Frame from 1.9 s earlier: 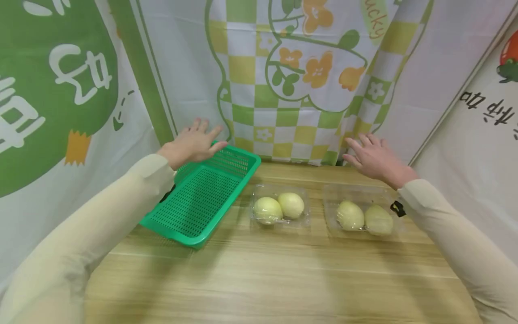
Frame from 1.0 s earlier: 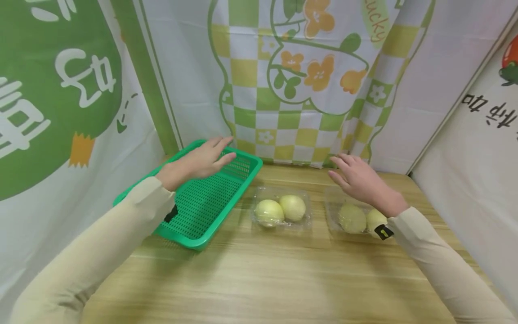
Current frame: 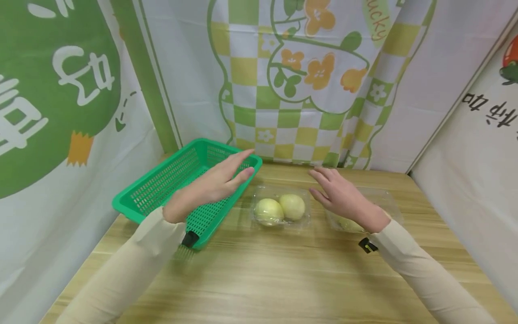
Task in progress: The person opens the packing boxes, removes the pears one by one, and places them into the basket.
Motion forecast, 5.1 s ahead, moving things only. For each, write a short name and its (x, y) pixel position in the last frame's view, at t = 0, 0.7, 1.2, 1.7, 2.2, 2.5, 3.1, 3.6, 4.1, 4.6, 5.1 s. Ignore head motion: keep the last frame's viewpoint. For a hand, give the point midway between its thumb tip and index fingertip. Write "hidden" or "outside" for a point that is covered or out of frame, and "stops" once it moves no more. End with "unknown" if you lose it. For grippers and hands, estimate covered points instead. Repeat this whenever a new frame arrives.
left hand: (247, 159) (256, 168) (262, 175) (267, 189) (267, 193) (264, 197) (263, 204) (267, 209) (265, 209) (261, 207) (261, 206)
right hand: (301, 180) (293, 189) (290, 192) (283, 202) (283, 211) (283, 214) (287, 219) stops

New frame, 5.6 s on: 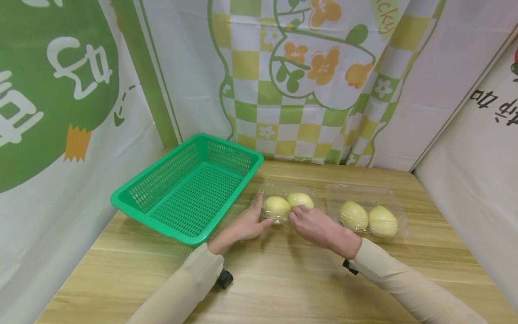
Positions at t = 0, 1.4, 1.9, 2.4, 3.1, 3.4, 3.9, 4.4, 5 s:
right hand: (290, 217) (293, 217) (301, 206) (300, 199) (300, 182) (300, 175) (301, 167) (300, 158) (301, 153)

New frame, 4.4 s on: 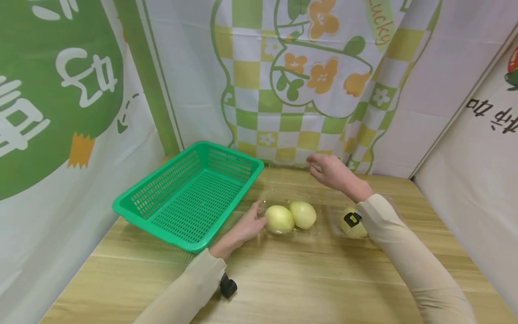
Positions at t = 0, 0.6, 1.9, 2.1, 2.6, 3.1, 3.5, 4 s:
left hand: (257, 209) (257, 208) (259, 202) (262, 199) (264, 193) (266, 187) (267, 185) (267, 181)
right hand: (300, 164) (301, 159) (295, 175) (293, 179) (289, 188) (286, 197) (286, 206) (285, 212)

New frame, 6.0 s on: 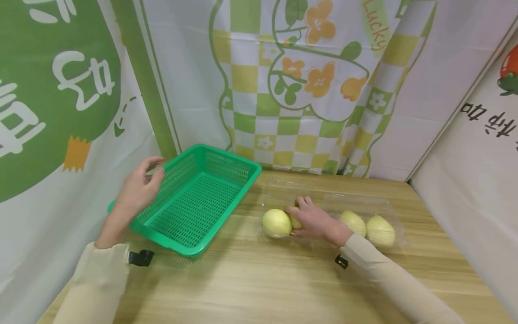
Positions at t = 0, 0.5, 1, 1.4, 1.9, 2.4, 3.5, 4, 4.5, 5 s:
pale yellow pear: (297, 219) (297, 219) (297, 220) (297, 220) (297, 219) (300, 217) (301, 201) (290, 194) (280, 189) (270, 184)
left hand: (159, 162) (148, 162) (149, 166) (150, 171) stops
right hand: (280, 222) (279, 220) (279, 220) (279, 220) (279, 219) (283, 218) (286, 200) (274, 193) (263, 188) (254, 185)

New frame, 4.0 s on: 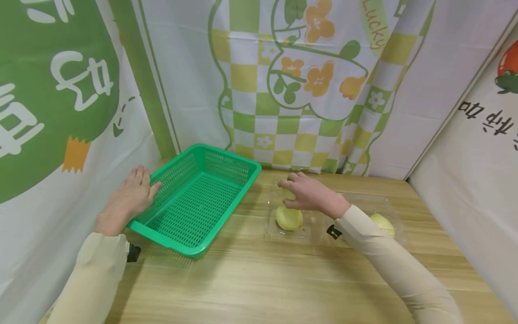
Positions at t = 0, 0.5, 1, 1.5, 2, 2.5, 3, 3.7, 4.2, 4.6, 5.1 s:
pale yellow pear: (291, 193) (280, 188) (270, 184) (255, 178) (241, 174) (227, 171) (217, 170) (209, 172) (203, 174) (201, 176) (203, 183)
right hand: (274, 192) (263, 187) (254, 184) (239, 179) (227, 175) (214, 174) (207, 173) (196, 171) (186, 173) (183, 172) (184, 180)

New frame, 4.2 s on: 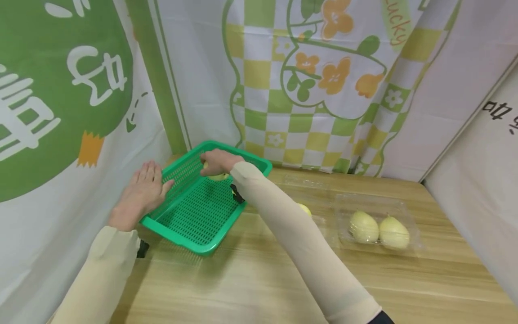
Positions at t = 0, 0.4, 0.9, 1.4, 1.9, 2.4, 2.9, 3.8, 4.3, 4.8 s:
pale yellow pear: (215, 172) (212, 174) (214, 180) (210, 185) stops
right hand: (197, 170) (193, 169) (194, 177) (197, 168) (196, 163) (201, 165) (217, 168) (247, 178) (261, 190) (272, 202)

